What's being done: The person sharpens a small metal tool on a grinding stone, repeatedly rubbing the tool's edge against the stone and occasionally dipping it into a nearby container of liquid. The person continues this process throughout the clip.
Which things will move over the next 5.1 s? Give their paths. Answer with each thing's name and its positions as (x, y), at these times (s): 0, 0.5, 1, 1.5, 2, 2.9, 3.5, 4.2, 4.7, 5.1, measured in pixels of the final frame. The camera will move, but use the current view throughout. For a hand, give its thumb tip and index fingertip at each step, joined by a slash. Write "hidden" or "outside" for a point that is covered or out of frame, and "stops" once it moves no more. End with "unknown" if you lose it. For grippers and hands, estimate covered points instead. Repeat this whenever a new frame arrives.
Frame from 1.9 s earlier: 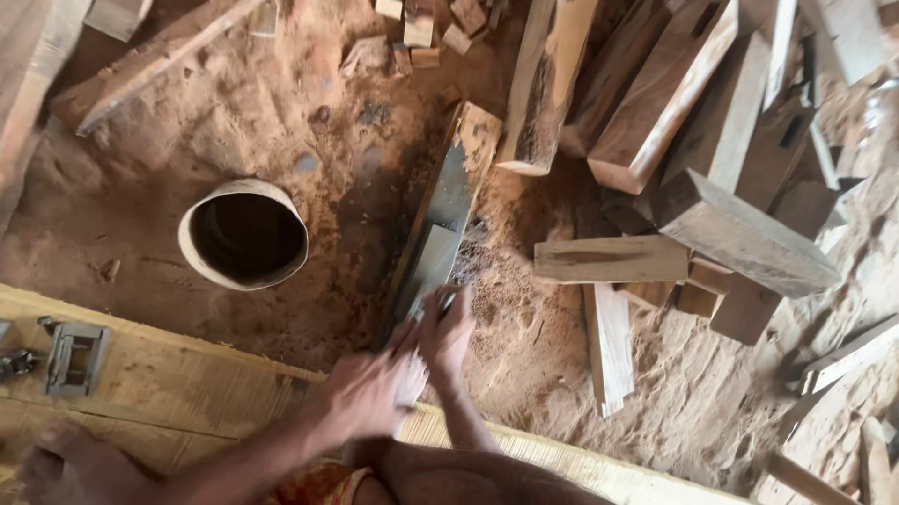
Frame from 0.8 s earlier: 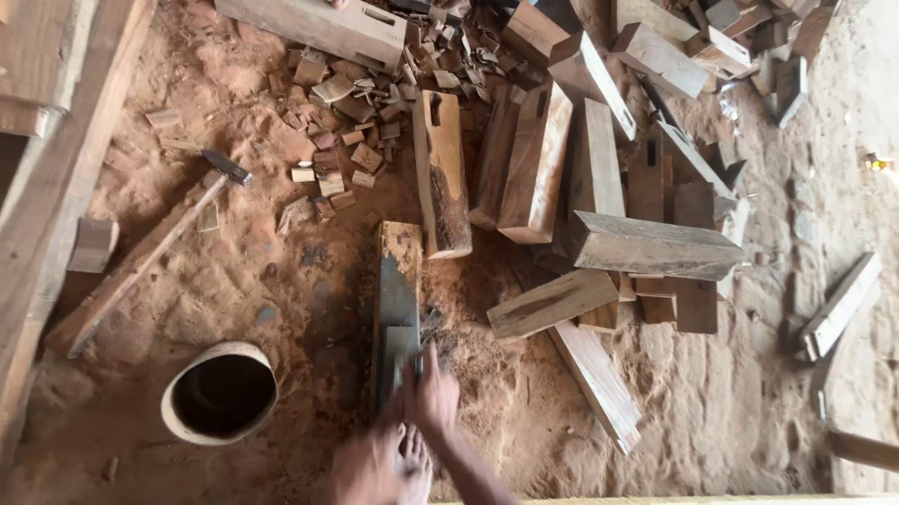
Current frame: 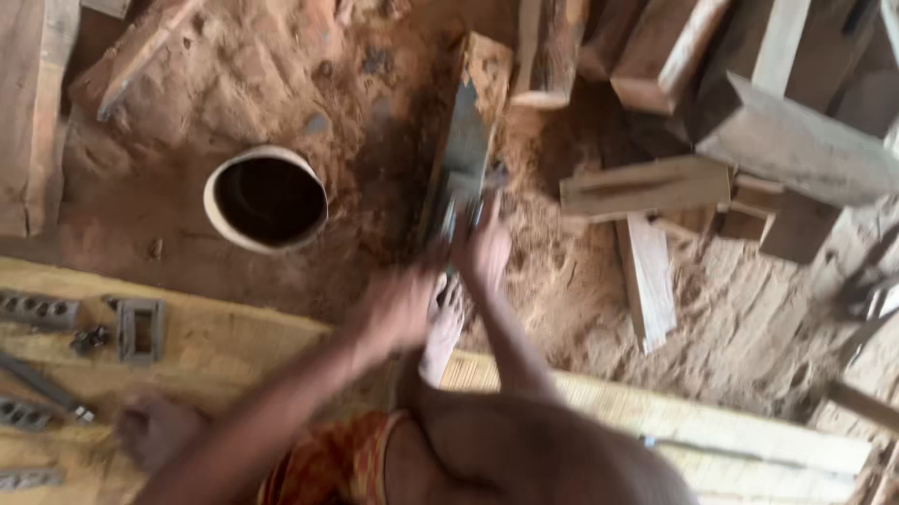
metal blade in sharpening holder: (464, 222) (465, 231) (466, 239) (465, 243) (488, 219) (478, 244) (498, 197) (489, 205) (489, 218) (491, 189)
left hand: (445, 317)/(444, 236) (447, 324)/(444, 240) (459, 327)/(446, 244) (451, 337)/(444, 252) (471, 314)/(463, 232) (459, 336)/(455, 251) (469, 297)/(473, 221) (491, 306)/(471, 221) (488, 321)/(470, 234) (489, 292)/(475, 205)
right hand: (460, 198)/(476, 191) (462, 201)/(481, 189) (457, 205)/(471, 200) (456, 214)/(464, 213) (484, 205)/(498, 203) (470, 220)/(478, 222) (485, 183)/(509, 176) (475, 186)/(486, 181) (479, 197)/(486, 190) (478, 171)/(488, 170)

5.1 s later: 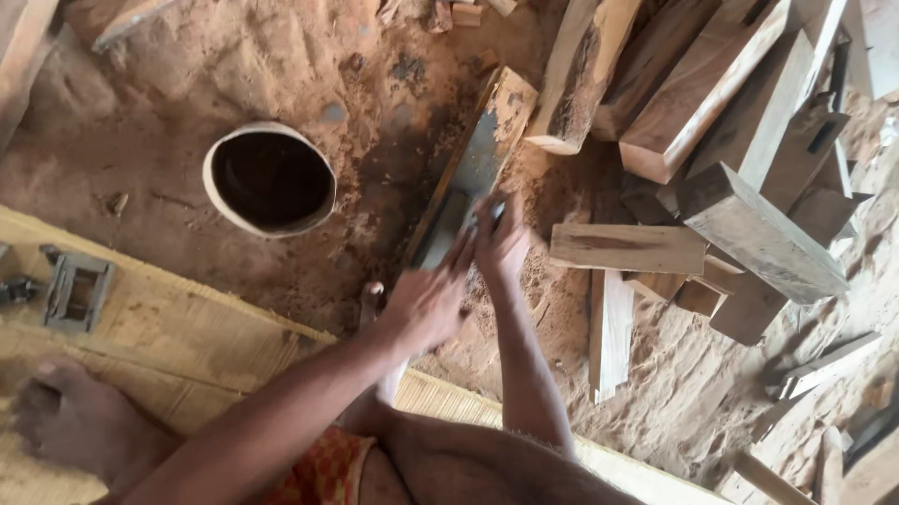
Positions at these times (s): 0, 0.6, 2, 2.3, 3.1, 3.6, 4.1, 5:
metal blade in sharpening holder: (487, 220) (457, 264) (483, 231) (491, 223) (533, 247) (471, 287) (458, 247) (469, 243)
left hand: (466, 320)/(469, 232) (451, 342)/(447, 261) (468, 327)/(468, 242) (467, 328)/(461, 253) (461, 291)/(508, 257) (465, 278)/(462, 270) (411, 307)/(447, 274) (398, 316)/(444, 272)
right hand: (478, 200)/(486, 201) (452, 232)/(462, 225) (477, 218)/(480, 215) (485, 213)/(491, 211) (549, 213)/(548, 214) (519, 289)/(489, 259) (484, 237)/(474, 229) (470, 241)/(475, 238)

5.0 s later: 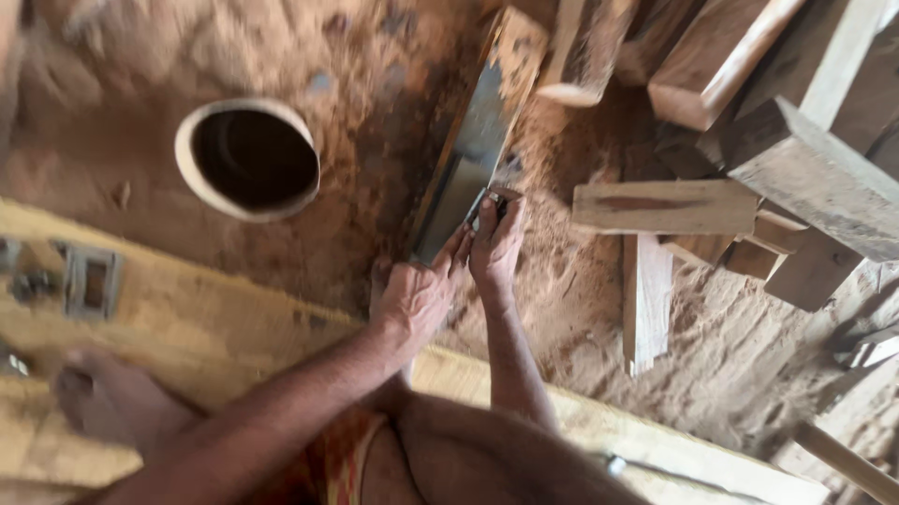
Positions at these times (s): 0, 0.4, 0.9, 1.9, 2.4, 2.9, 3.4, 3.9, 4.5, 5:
metal blade in sharpening holder: (485, 210) (497, 180) (495, 173) (481, 190) (469, 211) (466, 225) (460, 237) (459, 249) (450, 232) (446, 228)
left hand: (414, 291)/(459, 243) (442, 264)/(468, 218) (434, 256)/(457, 216) (424, 273)/(442, 233) (427, 284)/(444, 235) (440, 300)/(442, 239) (429, 302)/(443, 244) (463, 324)/(464, 241) (407, 317)/(410, 261) (414, 317)/(419, 249)
right hand: (486, 209)/(492, 205) (500, 169)/(508, 163) (501, 158)/(510, 147) (491, 175)/(507, 165) (488, 181)/(492, 174) (479, 196)/(501, 178) (468, 202)/(485, 186) (462, 211)/(473, 203) (458, 205)/(476, 196) (451, 206)/(466, 204)

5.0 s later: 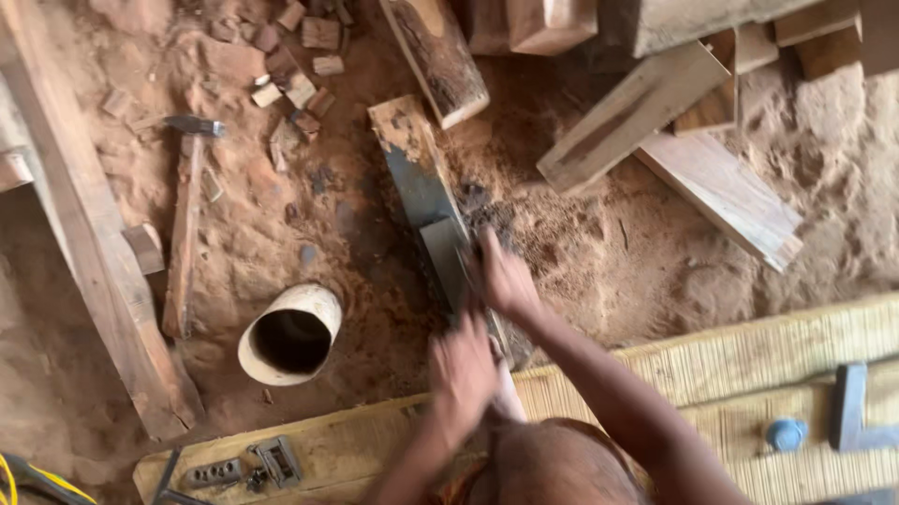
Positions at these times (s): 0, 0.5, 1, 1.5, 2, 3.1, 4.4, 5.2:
metal blade in sharpening holder: (473, 262) (470, 259) (473, 249) (478, 235) (483, 221) (471, 201) (495, 269) (476, 237)
left hand: (506, 346)/(466, 293) (500, 352)/(463, 298) (495, 348)/(465, 292) (502, 325)/(480, 276) (494, 308)/(485, 276) (490, 302)/(476, 255) (501, 323)/(504, 296) (479, 320)/(472, 274)
right hand: (459, 246)/(473, 234) (457, 246)/(470, 235) (460, 239)/(472, 216) (461, 219)/(469, 208) (466, 215)/(472, 192) (455, 193)/(463, 177) (473, 246)/(478, 235) (455, 219)/(463, 205)

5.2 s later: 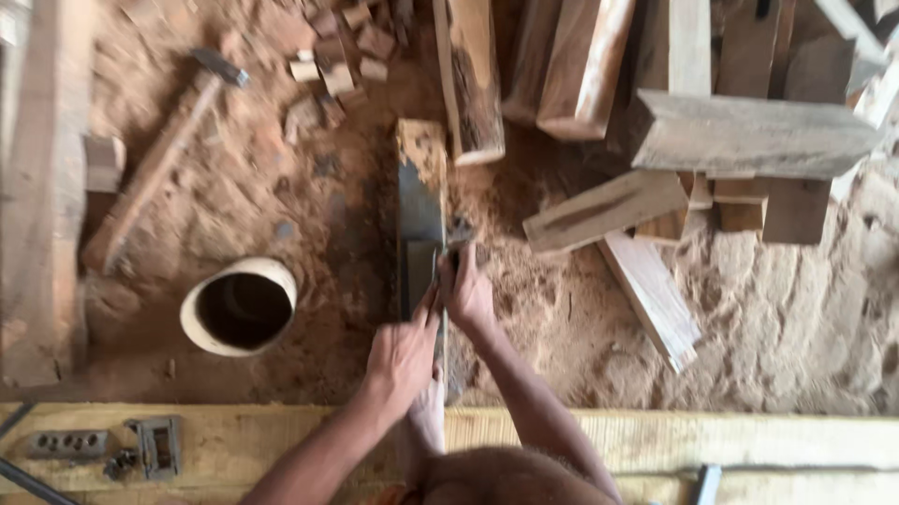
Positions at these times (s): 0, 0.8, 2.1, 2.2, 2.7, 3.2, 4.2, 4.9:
metal blade in sharpening holder: (447, 271) (448, 267) (444, 309) (446, 316) (447, 320) (453, 313) (488, 234) (447, 291)
left hand: (421, 350)/(427, 305) (428, 343)/(432, 299) (438, 372)/(430, 323) (436, 386)/(428, 341) (433, 386)/(435, 349) (448, 376)/(446, 324) (389, 281)/(384, 232) (274, 302)/(276, 276)
right hand: (439, 248)/(449, 238) (441, 245)/(450, 238) (440, 276)/(446, 273) (440, 282)/(445, 278) (444, 285)/(448, 277) (445, 278)/(454, 267) (495, 202)/(477, 204) (445, 271)/(411, 268)

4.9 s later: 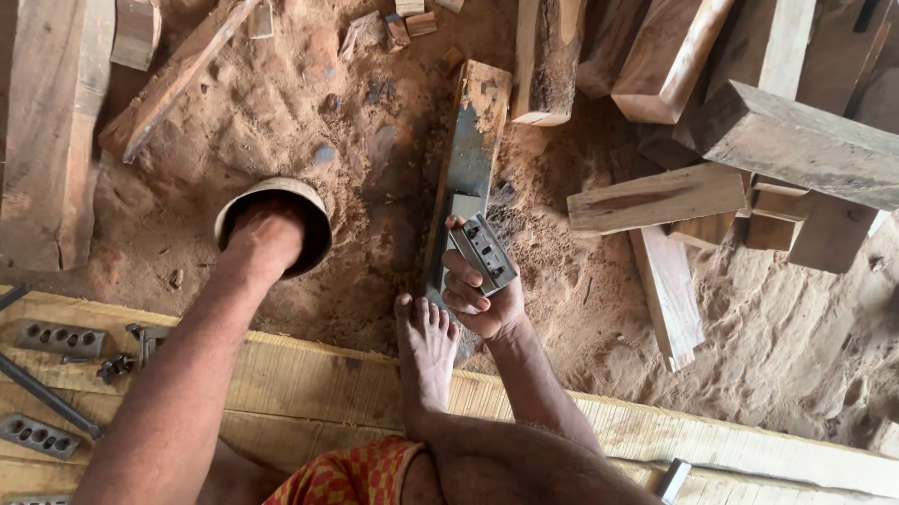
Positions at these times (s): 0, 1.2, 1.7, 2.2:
metal blade in sharpening holder: (483, 254) (508, 256) (494, 252) (501, 264)
left hand: (291, 232)/(295, 206) (498, 247)/(506, 246) (475, 243)/(494, 244) (339, 195)/(342, 190)
right hand: (485, 233)/(451, 223) (495, 259)/(498, 240) (509, 250)/(520, 233) (518, 264)/(523, 244)

